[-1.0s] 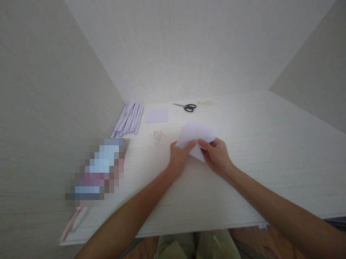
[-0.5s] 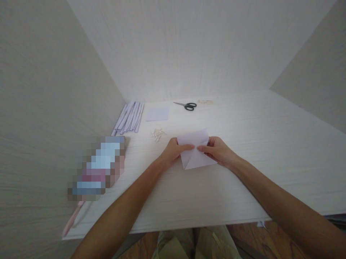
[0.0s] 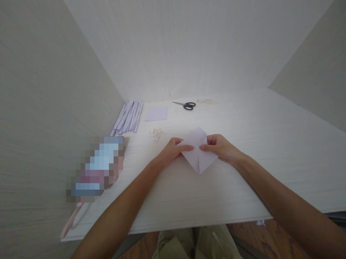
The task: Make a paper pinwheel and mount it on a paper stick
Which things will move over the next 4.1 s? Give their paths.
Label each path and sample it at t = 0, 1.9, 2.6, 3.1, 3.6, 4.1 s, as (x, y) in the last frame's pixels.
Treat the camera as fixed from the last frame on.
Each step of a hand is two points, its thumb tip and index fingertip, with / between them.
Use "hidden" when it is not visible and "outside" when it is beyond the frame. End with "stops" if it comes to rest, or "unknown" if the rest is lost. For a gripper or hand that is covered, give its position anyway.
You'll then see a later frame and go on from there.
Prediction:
lavender paper pinwheel sheet: (197, 148) (199, 153) (195, 146) (184, 135) (187, 137) (188, 137)
left hand: (195, 148)/(194, 148) (197, 152)/(196, 152) (192, 144)/(192, 145) (182, 133)/(181, 133) (184, 135)/(184, 138) (186, 137)/(186, 140)

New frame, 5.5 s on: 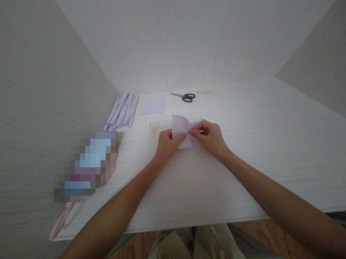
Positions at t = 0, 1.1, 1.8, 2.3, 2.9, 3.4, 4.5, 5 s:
lavender paper pinwheel sheet: (188, 132) (193, 149) (193, 149) (184, 133) (186, 133) (187, 133) (188, 131) (193, 147)
left hand: (186, 134)/(184, 138) (190, 139)/(191, 147) (191, 149)/(190, 151) (183, 133)/(185, 133) (186, 135)/(186, 135) (187, 134)/(188, 136) (187, 133)/(188, 134) (187, 134)/(190, 142)
right hand: (190, 131)/(193, 133) (196, 149)/(191, 126) (194, 147)/(192, 124) (197, 140)/(195, 137) (191, 134)/(193, 136) (189, 134)/(193, 137) (190, 132)/(202, 119) (195, 145)/(194, 127)

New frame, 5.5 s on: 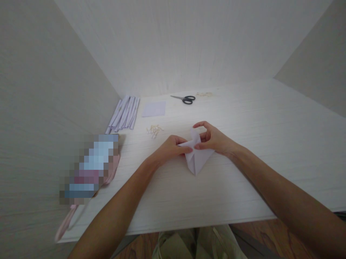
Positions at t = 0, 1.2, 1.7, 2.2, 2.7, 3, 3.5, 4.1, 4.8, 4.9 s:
lavender paper pinwheel sheet: (194, 149) (188, 134) (189, 135) (189, 135) (188, 134) (189, 134) (191, 137) (192, 140) (192, 133) (192, 133)
left hand: (192, 150)/(190, 153) (187, 136)/(189, 135) (189, 136)/(190, 136) (189, 137)/(190, 138) (189, 137)/(190, 138) (189, 137)/(190, 137) (189, 139)/(190, 141) (190, 141)/(190, 140) (191, 136)/(193, 134) (191, 136)/(193, 134)
right hand: (196, 148)/(195, 128) (195, 136)/(194, 137) (192, 135)/(196, 139) (191, 136)/(195, 139) (191, 135)/(196, 139) (192, 135)/(196, 139) (195, 136)/(197, 121) (195, 140)/(199, 126) (195, 134)/(203, 121) (195, 134)/(203, 121)

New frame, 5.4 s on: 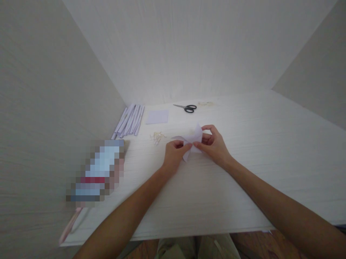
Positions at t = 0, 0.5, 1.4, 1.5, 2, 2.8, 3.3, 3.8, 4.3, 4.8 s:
lavender paper pinwheel sheet: (192, 142) (192, 141) (193, 142) (193, 142) (198, 144) (201, 161) (203, 164) (195, 155) (190, 135) (186, 136)
small wooden toothpick: hidden hidden hidden hidden hidden hidden (167, 134) (171, 131) (182, 132) (197, 134)
left hand: (192, 144)/(192, 145) (193, 144)/(193, 145) (192, 145)/(194, 147) (192, 145)/(193, 148) (198, 145)/(196, 145) (195, 160)/(199, 155) (196, 163)/(200, 159) (189, 155)/(196, 152) (189, 136)/(188, 141) (186, 136)/(186, 139)
right hand: (195, 144)/(203, 131) (195, 144)/(202, 131) (194, 144)/(202, 132) (195, 144)/(201, 132) (215, 125)/(215, 130) (173, 136)/(173, 137) (170, 134)/(170, 136) (175, 132)/(177, 134) (203, 128)/(204, 126) (204, 134)/(200, 135)

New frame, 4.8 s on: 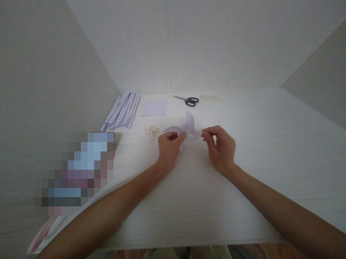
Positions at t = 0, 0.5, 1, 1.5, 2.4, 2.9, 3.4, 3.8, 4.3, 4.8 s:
small wooden toothpick: (200, 132) (194, 134) (193, 136) (192, 136) (193, 136) (194, 136) (193, 136) (194, 137) hidden hidden
left hand: (186, 133)/(185, 136) (187, 134)/(186, 137) (187, 135)/(187, 138) (186, 136)/(189, 138) (186, 136)/(186, 137) (188, 136)/(187, 138) (187, 137)/(189, 141) (188, 138)/(192, 142) stops
right hand: (207, 133)/(203, 133) (201, 135)/(196, 137) (197, 138)/(194, 140) (196, 139)/(193, 141) (198, 138)/(194, 140) (198, 137)/(194, 140) (198, 139)/(194, 142) stops

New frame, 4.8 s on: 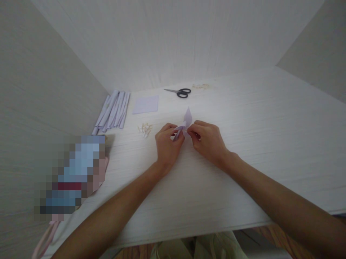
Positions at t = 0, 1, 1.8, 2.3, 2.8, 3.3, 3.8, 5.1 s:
right hand: (192, 132)/(188, 137) (192, 132)/(189, 136) (187, 132)/(190, 133) (192, 131)/(188, 134) (189, 129)/(191, 134) (188, 129)/(192, 134) (188, 129)/(193, 136) (189, 126)/(193, 134)

